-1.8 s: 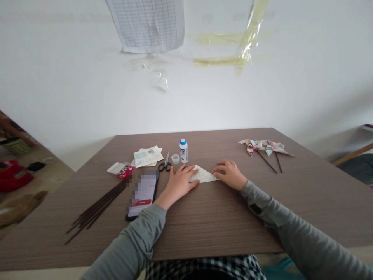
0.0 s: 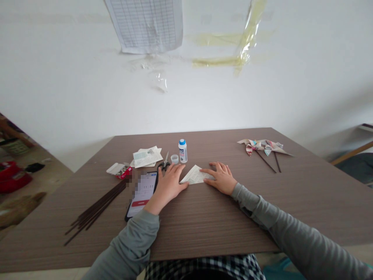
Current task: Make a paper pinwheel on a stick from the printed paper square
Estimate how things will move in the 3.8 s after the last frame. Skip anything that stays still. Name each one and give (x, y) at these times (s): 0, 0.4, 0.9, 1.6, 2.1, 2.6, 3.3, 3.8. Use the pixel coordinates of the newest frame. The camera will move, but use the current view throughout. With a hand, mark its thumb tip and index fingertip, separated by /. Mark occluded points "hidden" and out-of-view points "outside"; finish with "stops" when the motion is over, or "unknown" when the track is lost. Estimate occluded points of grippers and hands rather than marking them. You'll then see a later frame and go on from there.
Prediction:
left hand: (185, 182)/(187, 167) (177, 183)/(181, 168) (174, 180)/(182, 168) (192, 178)/(197, 173) (196, 181)/(197, 173) stops
right hand: (203, 179)/(198, 170) (203, 179)/(199, 170) (203, 179)/(199, 170) (204, 179)/(199, 171) (201, 180)/(201, 170) (205, 180)/(201, 170) (217, 178)/(208, 169) (220, 178)/(209, 171)

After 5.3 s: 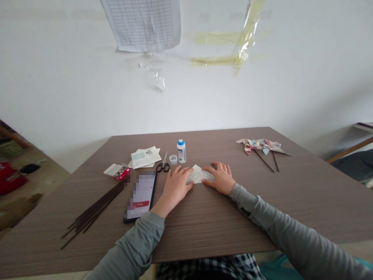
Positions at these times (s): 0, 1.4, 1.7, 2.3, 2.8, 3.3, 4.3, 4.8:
left hand: (190, 182)/(195, 171) (175, 185)/(184, 177) (175, 185)/(184, 178) (176, 185)/(184, 178) (178, 179)/(187, 173) (186, 183)/(188, 177) stops
right hand: (201, 181)/(201, 170) (202, 181)/(201, 170) (209, 180)/(203, 171) (219, 181)/(206, 175) (214, 179)/(206, 176) (209, 179)/(205, 171) stops

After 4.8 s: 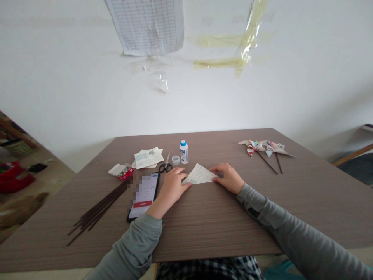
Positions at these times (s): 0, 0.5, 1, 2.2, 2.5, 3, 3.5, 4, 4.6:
printed paper square: (199, 175) (200, 174) (201, 174) (202, 182) (202, 184) (201, 183) (201, 184) (198, 180) (200, 180)
left hand: (188, 184)/(190, 179) (188, 184)/(190, 180) (187, 182)/(190, 181) (188, 186)/(189, 183) (188, 188)/(191, 178) (193, 189)/(196, 180) (193, 189)/(196, 180) (167, 173)/(170, 172) (159, 170)/(162, 174)
right hand: (214, 179)/(207, 173) (214, 178)/(210, 175) (213, 171)/(212, 176) (210, 180)/(214, 181) (214, 181)/(211, 179) (214, 178)/(208, 177) (213, 180)/(205, 174) (208, 182)/(203, 175) (209, 177)/(204, 172)

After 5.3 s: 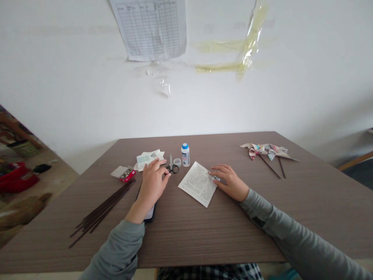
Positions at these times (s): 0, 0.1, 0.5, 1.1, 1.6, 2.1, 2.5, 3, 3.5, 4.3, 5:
black-handled scissors: (171, 166) (174, 168) (188, 178) (200, 181) (201, 181) (203, 182) (211, 178) (212, 178) (217, 177) (221, 174) (226, 181)
left hand: (166, 172)/(168, 177) (168, 174)/(171, 179) (181, 185)/(184, 189) (193, 188)/(197, 192) (195, 190)/(197, 192) (194, 191)/(196, 180) (195, 194)/(197, 184) (197, 195)/(198, 186) (196, 196)/(198, 185) (198, 193)/(200, 185) (198, 189)/(198, 181)
right hand: (212, 180)/(206, 175) (213, 180)/(206, 175) (213, 180)/(207, 176) (213, 184)/(207, 178) (210, 184)/(204, 181) (209, 184)/(207, 184) (213, 182)/(214, 182) (214, 179)/(213, 181) (223, 178)/(220, 179) (227, 179)/(220, 169) (218, 183)/(219, 182)

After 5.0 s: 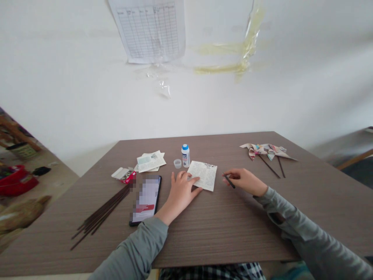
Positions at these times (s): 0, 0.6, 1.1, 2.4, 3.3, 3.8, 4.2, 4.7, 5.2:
printed paper square: (202, 175) (200, 172) (200, 171) (204, 168) (203, 167) (205, 167) (203, 163) stops
black-handled scissors: (227, 179) (232, 190) (232, 192) (227, 190) (228, 184) (229, 187) (228, 187) (227, 186) (225, 187)
left hand: (199, 188)/(200, 180) (199, 182)/(198, 180) (197, 181)/(198, 179) (206, 175)/(204, 174) (208, 178)/(204, 171) (203, 171)/(200, 168) (204, 174)/(196, 164) (204, 176)/(201, 169) (206, 175)/(202, 170)
right hand: (219, 182)/(220, 180) (227, 193)/(233, 201) (228, 193)/(232, 201) (222, 196)/(224, 198) (222, 189)/(222, 190) (223, 193)/(223, 190) (223, 192)/(223, 190) (220, 191)/(221, 189) (217, 193)/(220, 190)

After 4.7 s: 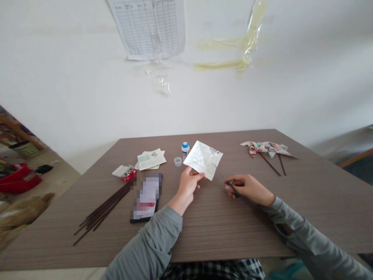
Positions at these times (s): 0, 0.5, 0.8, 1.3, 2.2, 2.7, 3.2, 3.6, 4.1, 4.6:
printed paper square: (203, 159) (205, 159) (203, 155) (199, 151) (201, 151) (202, 151) (200, 151) stops
black-handled scissors: (228, 184) (226, 185) (224, 184) (217, 185) stops
left hand: (205, 174)/(201, 167) (207, 173)/(202, 168) (205, 171)/(201, 167) (205, 167)/(200, 163) stops
right hand: (221, 189)/(222, 187) (218, 191)/(221, 188) (218, 190)/(219, 188) (215, 187)/(212, 189) (213, 190)/(211, 189) stops

